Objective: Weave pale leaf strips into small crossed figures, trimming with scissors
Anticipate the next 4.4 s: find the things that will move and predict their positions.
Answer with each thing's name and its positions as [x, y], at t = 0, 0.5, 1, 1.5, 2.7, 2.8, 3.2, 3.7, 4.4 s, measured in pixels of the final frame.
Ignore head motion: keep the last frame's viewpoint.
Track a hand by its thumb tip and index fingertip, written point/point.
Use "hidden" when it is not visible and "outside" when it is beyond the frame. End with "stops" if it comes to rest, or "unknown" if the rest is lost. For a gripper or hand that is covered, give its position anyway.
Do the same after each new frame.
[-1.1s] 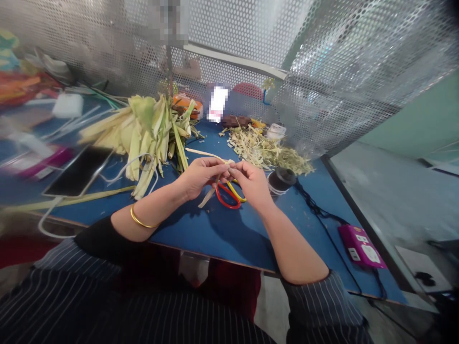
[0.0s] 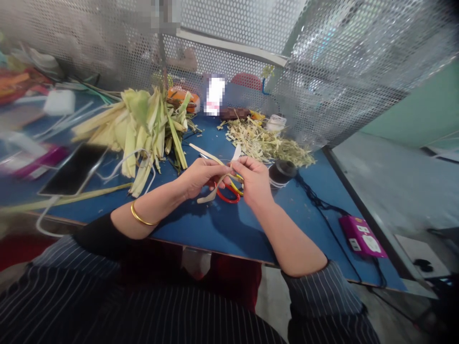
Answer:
pale woven leaf strip figure: [229, 169] [223, 153] [221, 154] [220, 154] [224, 159] [224, 159] [227, 165] [227, 166] [224, 159]
left hand: [234, 169]/[230, 178] [228, 158]/[231, 155] [226, 159]/[229, 158] [225, 158]/[227, 154] [225, 160]/[223, 161] [225, 158]/[222, 161] [231, 162]/[225, 171] [230, 166]/[227, 171] [225, 156]/[224, 165]
right hand: [232, 162]/[234, 167] [233, 160]/[234, 167] [224, 169]/[224, 177] [222, 174]/[221, 179] [223, 170]/[225, 181] [223, 169]/[224, 181] [231, 160]/[231, 164] [234, 157]/[232, 166] [227, 162]/[224, 168]

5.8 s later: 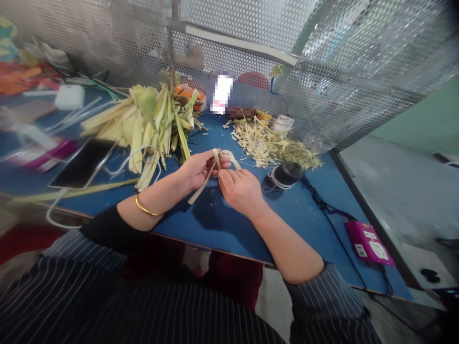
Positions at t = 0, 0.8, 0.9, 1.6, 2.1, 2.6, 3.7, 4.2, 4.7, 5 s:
pale woven leaf strip figure: [218, 159] [229, 163] [230, 163] [234, 162] [233, 160] [229, 156] [230, 159] [232, 156] [234, 163] [234, 162]
left hand: [220, 151]/[224, 154] [232, 157]/[234, 163] [234, 157]/[234, 165] [231, 158]/[230, 164] [237, 162]/[233, 162] [232, 157]/[231, 157] [232, 159]/[229, 159] [232, 160]/[230, 160] [236, 167]/[235, 165] [235, 165]/[234, 165]
right hand: [221, 178]/[219, 178] [238, 163]/[238, 164] [240, 161]/[238, 164] [240, 161]/[239, 165] [239, 159]/[238, 165] [233, 170]/[224, 167] [249, 171]/[243, 163] [264, 167]/[253, 163] [277, 150]/[264, 155] [257, 156]/[250, 163]

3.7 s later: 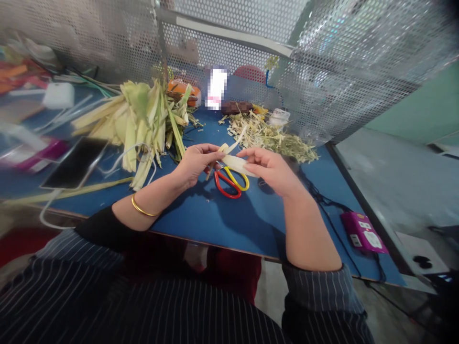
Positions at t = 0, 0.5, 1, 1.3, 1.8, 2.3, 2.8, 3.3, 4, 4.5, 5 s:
pale woven leaf strip figure: [224, 154] [226, 151] [228, 158] [229, 157] [230, 157] [230, 160] [231, 163] [238, 184] [234, 170] [236, 166] [226, 152]
left hand: [227, 155]/[224, 155] [227, 155]/[225, 155] [231, 162]/[230, 160] [229, 160]/[230, 160] [229, 159]/[228, 158] [230, 161]/[229, 161] [232, 166]/[232, 168] [236, 186]/[239, 188] [239, 173]/[234, 178] [238, 172]/[238, 174] [231, 159]/[233, 154]
right hand: [244, 166]/[238, 158] [259, 162]/[247, 158] [271, 144]/[259, 149] [252, 150]/[245, 157] [238, 161]/[237, 172] [237, 163]/[237, 173] [233, 162]/[236, 158] [246, 155]/[245, 163] [253, 152]/[250, 146] [241, 156]/[240, 161] [245, 156]/[242, 162]

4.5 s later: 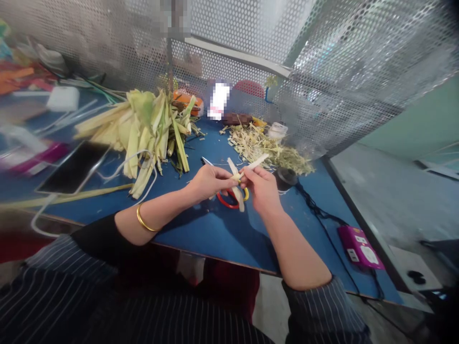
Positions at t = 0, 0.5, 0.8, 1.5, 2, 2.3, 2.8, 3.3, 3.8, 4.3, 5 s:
pale woven leaf strip figure: [237, 177] [228, 163] [229, 163] [226, 161] [228, 164] [228, 168] [226, 165] [235, 178] [232, 184] [237, 193] [231, 172]
left hand: [240, 184]/[239, 185] [233, 170]/[235, 165] [233, 170]/[236, 166] [230, 164]/[230, 162] [230, 165]/[230, 164] [235, 172]/[231, 172] [229, 160]/[228, 168] [238, 176]/[234, 183] [240, 183]/[237, 191] [245, 203]/[236, 208] [233, 165]/[234, 177]
right hand: [243, 168]/[241, 172] [247, 169]/[243, 174] [228, 178]/[227, 184] [222, 191]/[222, 197] [242, 171]/[243, 166] [233, 175]/[233, 180] [241, 174]/[237, 179] [238, 172]/[238, 178] [251, 165]/[252, 171] [234, 178]/[239, 180] [246, 166]/[239, 175]

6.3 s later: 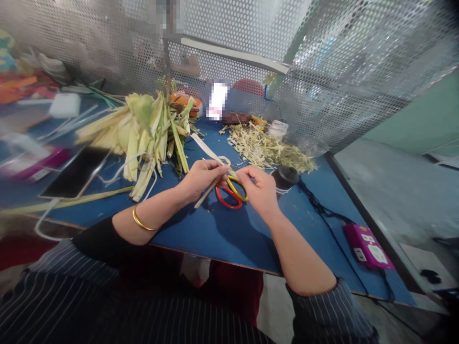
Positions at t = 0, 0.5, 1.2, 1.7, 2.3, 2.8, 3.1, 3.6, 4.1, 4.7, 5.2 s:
pale woven leaf strip figure: [225, 168] [234, 181] [235, 187] [236, 190] [235, 190] [229, 179] [230, 180] [222, 164] [216, 158] [224, 161] [225, 162]
left hand: [231, 167]/[228, 174] [238, 179]/[232, 186] [240, 188]/[234, 196] [238, 194]/[237, 200] [241, 190]/[239, 200] [235, 172]/[234, 182] [236, 179]/[233, 186] [231, 165]/[226, 171] [219, 154]/[220, 158] [229, 165]/[230, 163] [228, 163]/[229, 163]
right hand: [239, 172]/[237, 180] [238, 171]/[237, 175] [240, 171]/[239, 174] [234, 175]/[236, 179] [232, 175]/[235, 180] [236, 176]/[233, 176] [240, 172]/[236, 178] [231, 177]/[232, 187] [245, 168]/[244, 175] [219, 182]/[218, 189] [220, 184]/[219, 193]

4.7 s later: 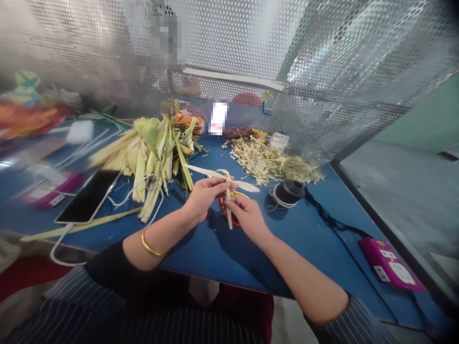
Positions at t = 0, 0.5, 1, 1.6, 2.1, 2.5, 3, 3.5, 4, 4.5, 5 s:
pale woven leaf strip figure: [228, 181] [229, 181] [222, 178] [230, 178] [228, 179] [225, 181] [219, 186] [226, 195] [228, 200] [212, 187] [219, 192]
left hand: [233, 185]/[234, 182] [232, 183]/[233, 182] [225, 183]/[226, 181] [217, 179]/[221, 169] [226, 186]/[227, 177] [221, 176]/[226, 185] [221, 183]/[224, 180] [231, 194]/[231, 197] [232, 200]/[233, 207] [214, 180]/[220, 182] [222, 186]/[227, 187]
right hand: [225, 202]/[224, 208] [225, 203]/[225, 212] [224, 200]/[220, 199] [231, 186]/[229, 188] [235, 186]/[231, 185] [233, 189]/[227, 188] [226, 199]/[221, 191] [233, 188]/[231, 188] [240, 186]/[239, 189] [218, 217]/[209, 213] [223, 207]/[219, 206]

